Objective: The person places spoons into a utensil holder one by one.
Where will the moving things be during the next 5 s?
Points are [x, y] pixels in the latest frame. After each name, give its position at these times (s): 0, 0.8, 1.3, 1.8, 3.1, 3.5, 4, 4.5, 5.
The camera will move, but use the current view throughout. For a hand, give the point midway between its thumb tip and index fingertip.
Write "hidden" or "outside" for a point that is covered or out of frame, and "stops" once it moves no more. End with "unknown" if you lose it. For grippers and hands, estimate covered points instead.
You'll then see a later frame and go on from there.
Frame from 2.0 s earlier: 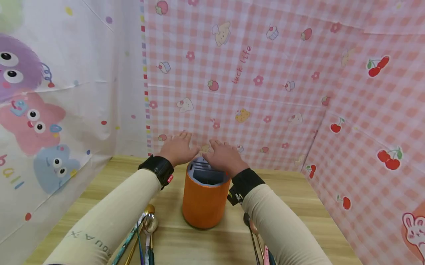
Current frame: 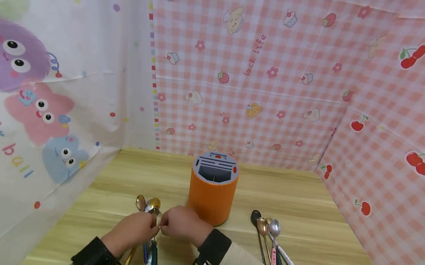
gold spoon with dark green handle: [155, 240] [156, 226] [156, 225] [156, 224] [174, 205] [187, 188] [208, 165] [221, 155] [220, 157]
left hand: [156, 226] [160, 246] [158, 246] [159, 245] [178, 214] [189, 197] [209, 179] [219, 167] [219, 166]
right hand: [165, 225] [163, 232] [160, 230] [163, 229] [174, 193] [188, 174] [207, 151] [220, 142] [220, 146]

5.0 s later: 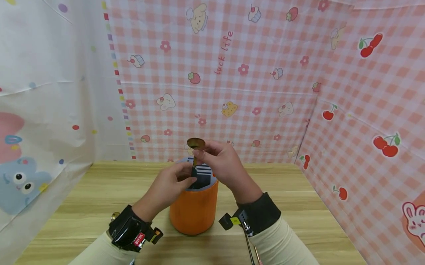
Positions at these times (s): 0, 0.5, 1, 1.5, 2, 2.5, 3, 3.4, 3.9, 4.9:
gold spoon with dark green handle: [195, 162] [195, 164] [190, 162] [187, 173] [184, 172] [181, 172] stops
left hand: [196, 171] [195, 173] [191, 174] [188, 174] [183, 174] [171, 172] [159, 189] [151, 211] [141, 232] [128, 253]
right hand: [193, 150] [193, 154] [188, 161] [186, 169] [183, 170] [174, 174] [158, 192] [149, 212] [139, 231] [128, 250]

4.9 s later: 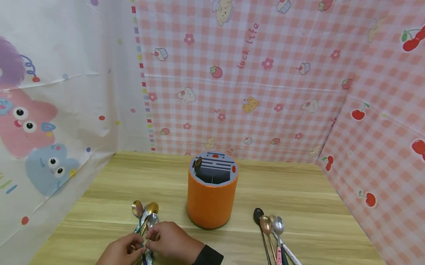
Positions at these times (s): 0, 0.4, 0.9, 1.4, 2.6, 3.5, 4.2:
silver spoon with black handle: [150, 239] [150, 239] [150, 236] [150, 237] [155, 236] [165, 225] [182, 212]
left hand: [149, 240] [149, 241] [149, 242] [152, 244] [159, 242] [169, 240] [185, 225]
right hand: [149, 238] [145, 238] [149, 236] [152, 236] [159, 226] [166, 209] [184, 186]

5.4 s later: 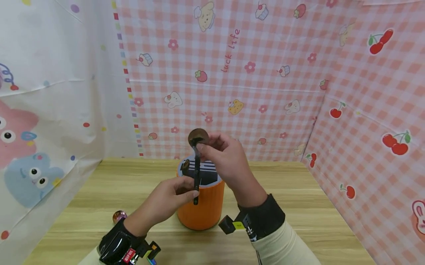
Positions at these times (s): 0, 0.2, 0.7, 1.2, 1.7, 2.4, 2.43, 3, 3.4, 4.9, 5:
left hand: [198, 188] [199, 181] [199, 174] [199, 174] [196, 175] [190, 176] [190, 176] [178, 184] [167, 195] [143, 235] [143, 237]
right hand: [199, 143] [201, 139] [201, 143] [199, 149] [196, 154] [190, 160] [189, 161] [172, 181] [160, 195] [142, 238] [142, 239]

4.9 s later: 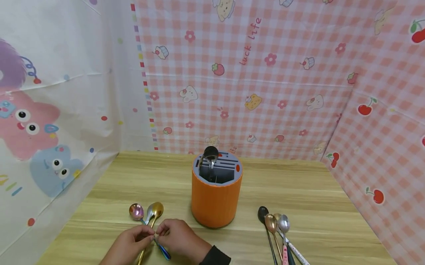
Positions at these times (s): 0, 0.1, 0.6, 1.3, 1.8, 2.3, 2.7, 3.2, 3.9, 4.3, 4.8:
iridescent rainbow spoon: [150, 231] [150, 231] [150, 232] [146, 231] [148, 229] [151, 221] [160, 211] [174, 188] [192, 163] [200, 152] [202, 154]
left hand: [158, 230] [158, 232] [158, 234] [159, 236] [159, 234] [156, 215] [160, 194] [175, 172] [194, 153] [203, 148] [206, 149]
right hand: [158, 233] [157, 234] [157, 237] [156, 237] [160, 236] [161, 231] [167, 225] [181, 204] [195, 181] [202, 170] [203, 168]

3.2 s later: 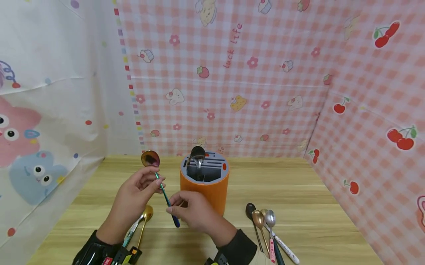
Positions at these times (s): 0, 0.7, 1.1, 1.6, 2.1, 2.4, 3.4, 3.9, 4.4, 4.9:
iridescent rainbow spoon: [162, 188] [180, 163] [187, 152] [190, 154] [190, 160] [190, 162] hidden hidden [209, 174] [209, 174]
left hand: [163, 173] [181, 153] [189, 147] [193, 148] [192, 157] [190, 157] [180, 165] [172, 175] [162, 194] [152, 212]
right hand: [169, 204] [183, 180] [189, 170] [191, 168] [191, 171] [191, 170] [193, 163] [181, 174] [160, 196] [149, 214]

